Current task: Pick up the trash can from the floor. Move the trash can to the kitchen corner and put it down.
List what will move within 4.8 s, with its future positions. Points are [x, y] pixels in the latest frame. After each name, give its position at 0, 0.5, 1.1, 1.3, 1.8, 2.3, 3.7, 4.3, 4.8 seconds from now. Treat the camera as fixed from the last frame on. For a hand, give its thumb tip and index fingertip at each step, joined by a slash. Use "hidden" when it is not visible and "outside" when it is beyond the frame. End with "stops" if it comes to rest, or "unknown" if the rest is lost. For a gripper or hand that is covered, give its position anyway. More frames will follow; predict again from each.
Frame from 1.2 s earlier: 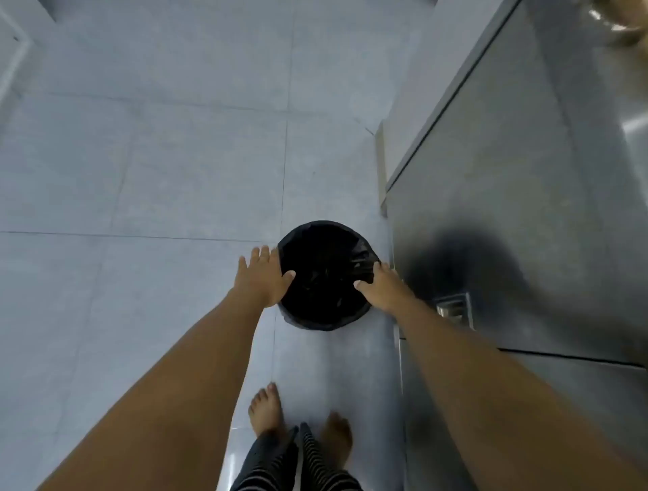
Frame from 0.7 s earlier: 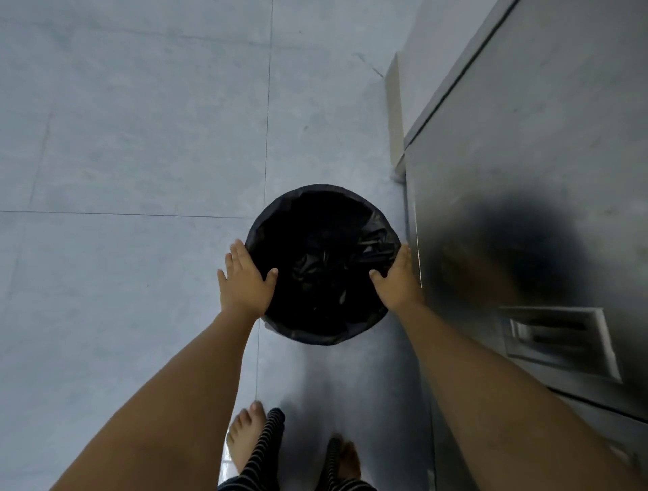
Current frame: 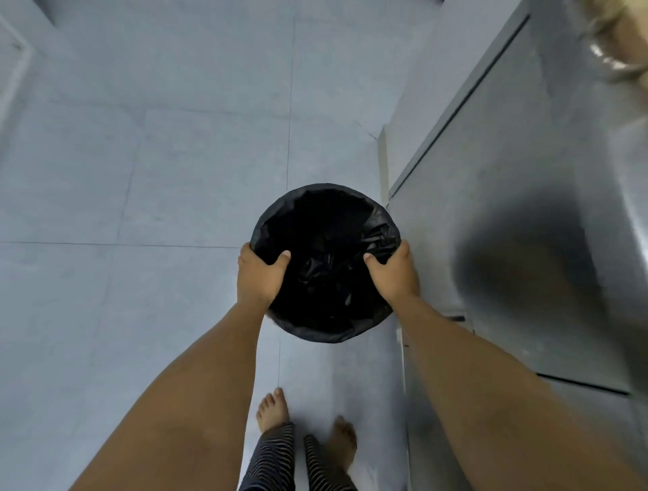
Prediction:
round trash can with black liner: [325, 263] [302, 206] [295, 85] [316, 20] outside outside outside outside outside
left hand: [288, 250]/[256, 245] [231, 172]/[185, 171] [226, 10]/[174, 40] outside outside outside outside outside outside
right hand: [367, 253]/[394, 245] [377, 174]/[424, 169] [368, 38]/[422, 50] outside outside outside outside outside outside

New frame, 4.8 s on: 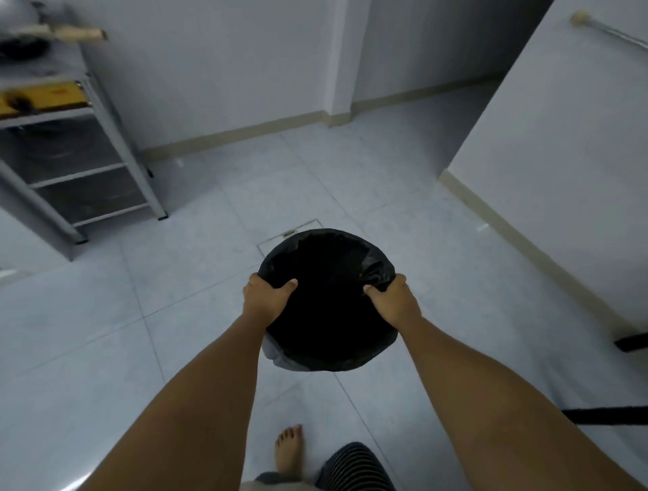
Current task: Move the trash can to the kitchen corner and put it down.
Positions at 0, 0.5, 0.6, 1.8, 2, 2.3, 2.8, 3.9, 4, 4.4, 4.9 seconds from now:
round trash can with black liner: [327, 300] [312, 235] [309, 226] [219, 122] [207, 112] [194, 110] [183, 137] [192, 165] [192, 164] [189, 157] [181, 143]
left hand: [296, 278]/[262, 279] [283, 221]/[250, 236] [282, 212]/[249, 229] [193, 108]/[174, 130] [183, 99]/[165, 122] [172, 98]/[157, 124] [167, 130]/[156, 151] [174, 168]/[162, 169] [174, 168]/[161, 169] [171, 161]/[158, 162] [165, 146]/[153, 146]
right hand: [365, 285]/[391, 282] [338, 210]/[357, 206] [334, 199]/[352, 195] [234, 104]/[250, 106] [223, 96]/[237, 98] [208, 95]/[223, 97] [193, 124]/[206, 121] [207, 162]/[215, 154] [207, 161]/[215, 155] [205, 154]/[211, 146] [197, 137]/[203, 131]

